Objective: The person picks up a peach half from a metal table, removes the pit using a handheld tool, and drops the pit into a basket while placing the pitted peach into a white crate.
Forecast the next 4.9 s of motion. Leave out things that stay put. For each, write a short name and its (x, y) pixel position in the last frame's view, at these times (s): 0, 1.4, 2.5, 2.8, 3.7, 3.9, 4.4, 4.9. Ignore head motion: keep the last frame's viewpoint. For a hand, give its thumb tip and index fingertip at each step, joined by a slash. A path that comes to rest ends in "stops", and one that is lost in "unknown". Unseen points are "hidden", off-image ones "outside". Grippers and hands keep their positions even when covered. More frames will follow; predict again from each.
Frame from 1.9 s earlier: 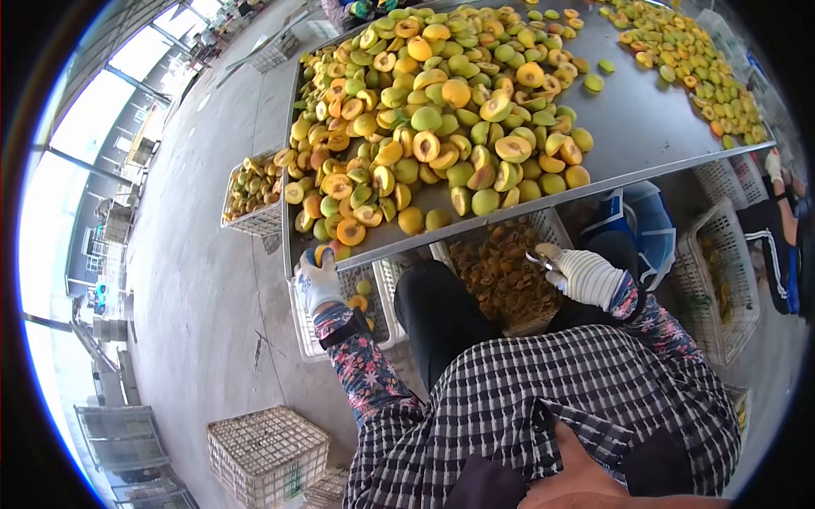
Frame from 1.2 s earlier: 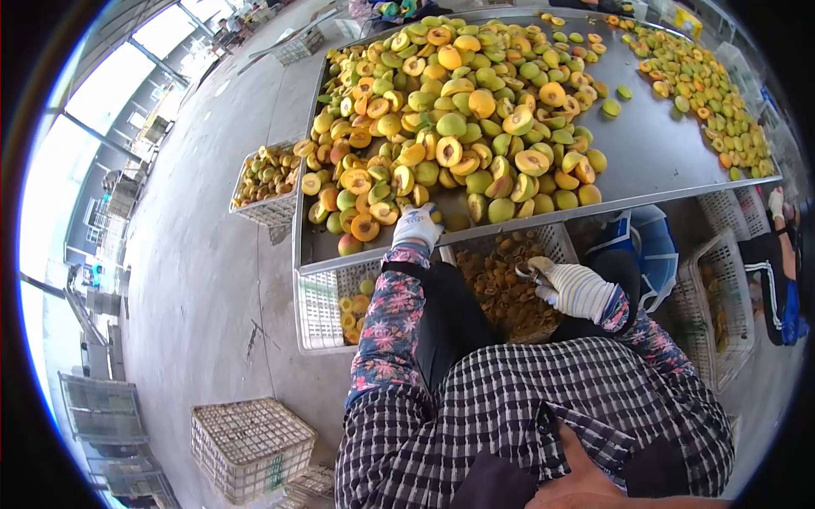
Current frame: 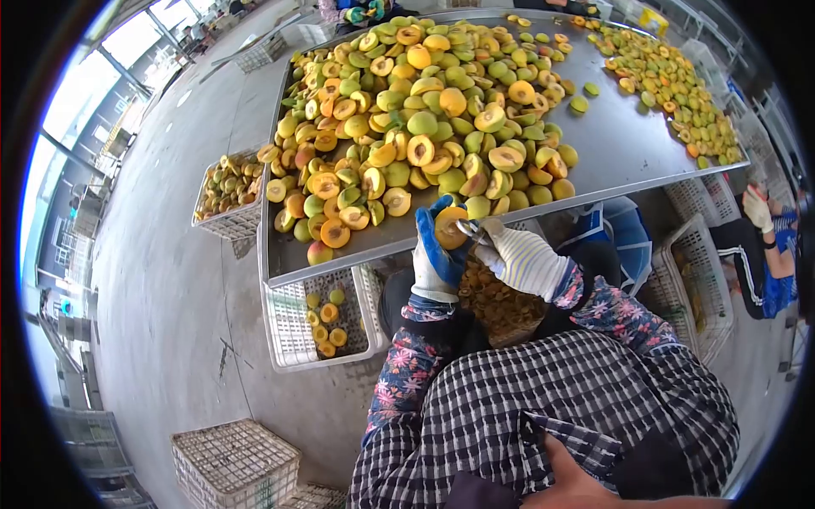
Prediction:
metal pitting tool: (471, 230) (482, 246) (478, 251) (477, 252) (488, 244) (495, 252) (501, 276) (503, 285)
yellow peach half: (451, 228) (472, 245) (466, 238) (472, 239) (474, 234) (448, 233) hidden hidden
left hand: (416, 213)/(444, 199) (461, 220)/(477, 223) (438, 211)/(465, 215) (476, 218)/(471, 212) (450, 200)/(473, 210) (417, 201)/(437, 204) (358, 231)/(346, 222) (383, 224)/(363, 204)
right hand: (485, 253)/(483, 228) (500, 262)/(500, 243) (480, 269)/(480, 259) (488, 270)/(487, 260) (486, 258)/(488, 271) (497, 262)/(496, 281) (515, 290)/(504, 264) (515, 301)/(502, 273)

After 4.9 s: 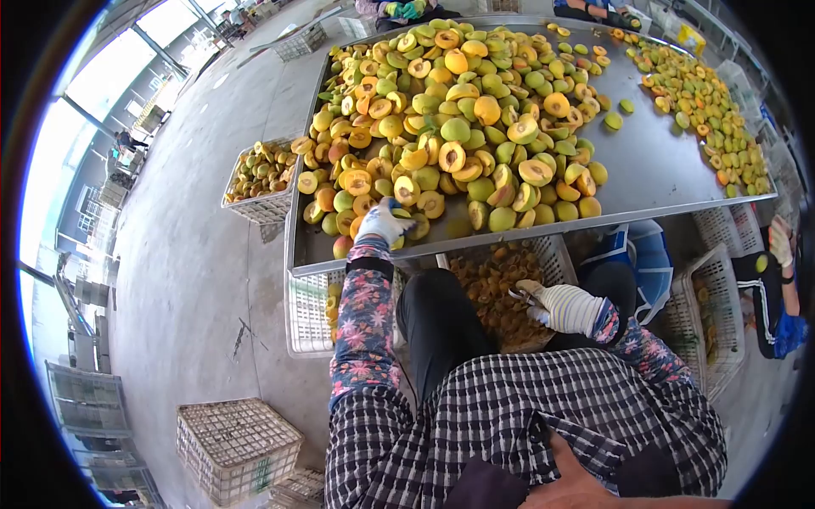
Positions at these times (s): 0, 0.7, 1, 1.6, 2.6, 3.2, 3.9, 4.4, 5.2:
metal pitting tool: (522, 295) (508, 232) (506, 230) (506, 245) (515, 264) (547, 236) (575, 214) (563, 227) (569, 236)
yellow peach half: (397, 214) (486, 226) (500, 233) (496, 237) (510, 253) (515, 249) (555, 243) (365, 245) (247, 278)
yellow peach half: (357, 182) (357, 182) (357, 182) (357, 182) (357, 182) (357, 182) (357, 182) (357, 182) (408, 218)
left hand: (412, 224)/(394, 203) (449, 202)/(482, 197) (467, 213)/(494, 208) (466, 218)/(492, 215) (502, 216)/(519, 235) (494, 223)/(517, 222) (524, 286)/(513, 235) (380, 253)/(363, 231) (411, 227)/(384, 216)
right hand: (532, 312)/(522, 283) (515, 258)/(518, 238) (514, 257)/(521, 243) (509, 269)/(510, 250) (511, 275)/(516, 287) (538, 261)/(541, 239) (560, 242)/(563, 221) (555, 249)/(554, 240) (562, 259)/(556, 234)

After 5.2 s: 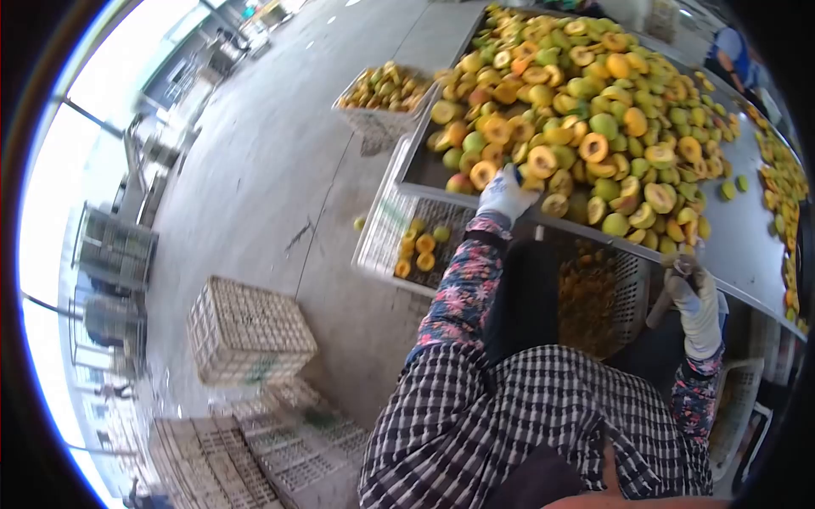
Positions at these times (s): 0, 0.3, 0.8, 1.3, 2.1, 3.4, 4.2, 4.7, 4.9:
metal pitting tool: (683, 267) (667, 263) (641, 256) (614, 249) (627, 239) (608, 274) (601, 279) (595, 276) (585, 275)
yellow peach half: (530, 186) (485, 198) (450, 218) (594, 238) (602, 249) (593, 253) (601, 260) (595, 253) (588, 253)
left hand: (538, 193)/(514, 172) (485, 196)/(475, 180) (421, 210)/(453, 198) (581, 219)/(604, 206) (609, 232)/(623, 226) (591, 221)/(605, 231) (601, 227)/(605, 240) (587, 209)/(605, 236) (573, 212)/(589, 232)
right hand: (672, 284)/(671, 261) (765, 310)/(754, 274) (764, 346)/(736, 317) (611, 272)/(622, 257) (618, 260)/(626, 245) (605, 287)/(615, 275) (595, 281)/(594, 270) (592, 283)/(594, 272) (578, 283)/(584, 268)

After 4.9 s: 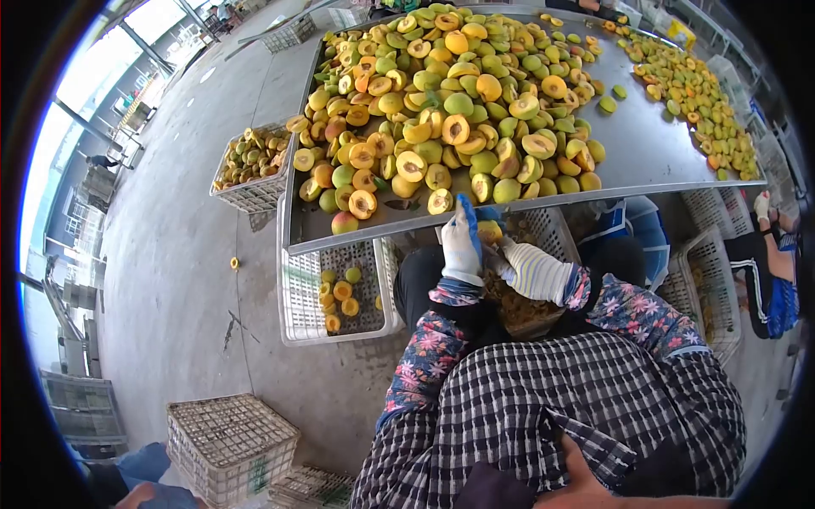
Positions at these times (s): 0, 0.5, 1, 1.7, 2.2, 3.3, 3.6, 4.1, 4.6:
metal pitting tool: (495, 255) (449, 259) (506, 254) (507, 233) (507, 217) (344, 186) (348, 179) (308, 127) (276, 84)
yellow peach half: (234, 262) (234, 262) (234, 262) (234, 262) (234, 262) (234, 262) (234, 262) (296, 262) (405, 265)
yellow peach half: (489, 232) (452, 243) (324, 304) hidden hidden hidden hidden hidden hidden
white plastic crate: (339, 285) (339, 285) (339, 285) (316, 289) (309, 273) (325, 293) stops
left hand: (455, 202)/(481, 213) (433, 212)/(460, 222) (329, 294)/(315, 293) (389, 309)/(380, 305) (358, 298)/(358, 304) (207, 268)/(227, 262) (150, 201)/(155, 181) (161, 172)/(183, 152) (250, 107)/(272, 92)
right hand: (490, 265)/(491, 248) (454, 256)/(459, 287) (509, 269)/(505, 250) (527, 271)/(532, 267) (516, 222)/(505, 212) (336, 188)/(353, 185) (341, 181)/(358, 177) (361, 174)/(373, 169) (268, 76)/(288, 88)

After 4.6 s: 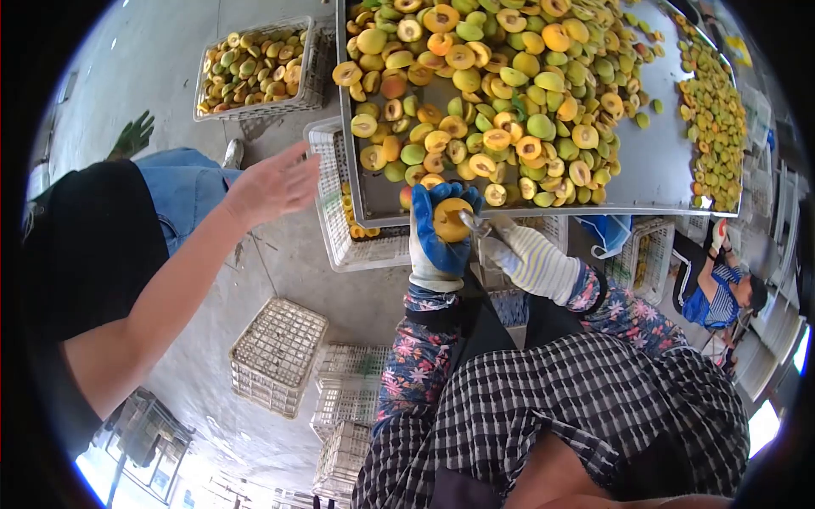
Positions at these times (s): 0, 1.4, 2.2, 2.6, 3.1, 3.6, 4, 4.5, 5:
metal pitting tool: (474, 224) (565, 268) (573, 227) (562, 220) (575, 269) (554, 252) (542, 233) (544, 239) (544, 240)
yellow-green peach half: (495, 195) (495, 195) (495, 195) (497, 192) (547, 254) (553, 255) (542, 236) stops
left hand: (410, 195)/(442, 190) (530, 238)/(526, 239) (498, 204)/(480, 188) (499, 199)/(484, 177) (543, 243)/(553, 241) (541, 242)/(560, 240) (531, 215)/(551, 222) (534, 226)/(552, 223) (533, 222)/(549, 227)
right hand: (487, 245)/(481, 224) (569, 271)/(576, 265) (579, 238)/(582, 228) (567, 233)/(566, 217) (574, 279)/(567, 269) (556, 263)/(562, 253) (544, 245)/(549, 234) (544, 249)/(538, 239) (546, 251)/(538, 241)

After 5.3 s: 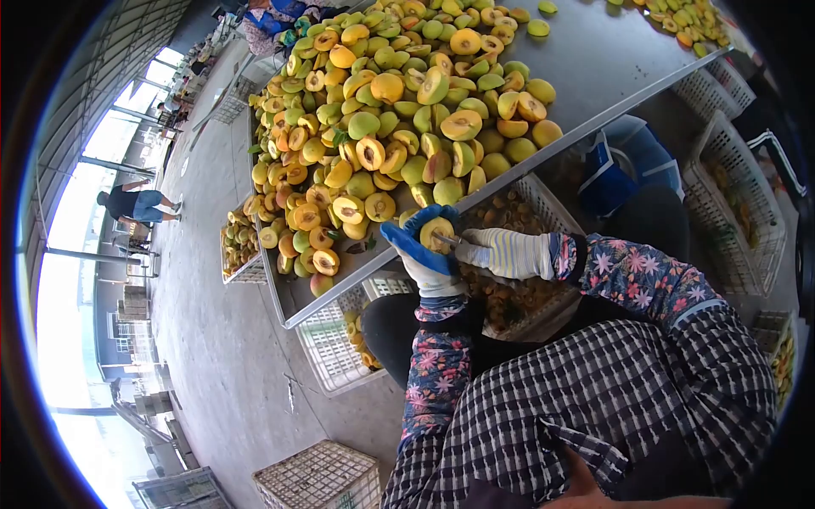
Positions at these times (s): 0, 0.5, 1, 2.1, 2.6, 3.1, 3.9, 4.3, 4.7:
metal pitting tool: (447, 239) (455, 252) (496, 239) (457, 175) (471, 199) (447, 207) (463, 227) (458, 237) (456, 239)
yellow-green peach half: (437, 235) (445, 244) (410, 257) hidden hidden hidden hidden hidden hidden
yellow peach half: (348, 209) (348, 209) (348, 209) (426, 210) (459, 211) (430, 219) (440, 222) (447, 227) (452, 223)
left hand: (377, 229)/(437, 211) (387, 213)/(446, 223) (369, 234)/(394, 231) (419, 200)/(419, 180) (468, 202)/(461, 186) (390, 210)/(417, 195) (442, 203)/(439, 195) (425, 197)/(454, 199) (425, 197)/(452, 197)
right hand: (454, 253)/(457, 259) (462, 253)/(482, 280) (510, 250)/(508, 232) (459, 214)/(457, 187) (472, 214)/(464, 197) (462, 235)/(459, 207) (472, 247)/(465, 237) (466, 250)/(474, 259) (461, 249)/(471, 261)

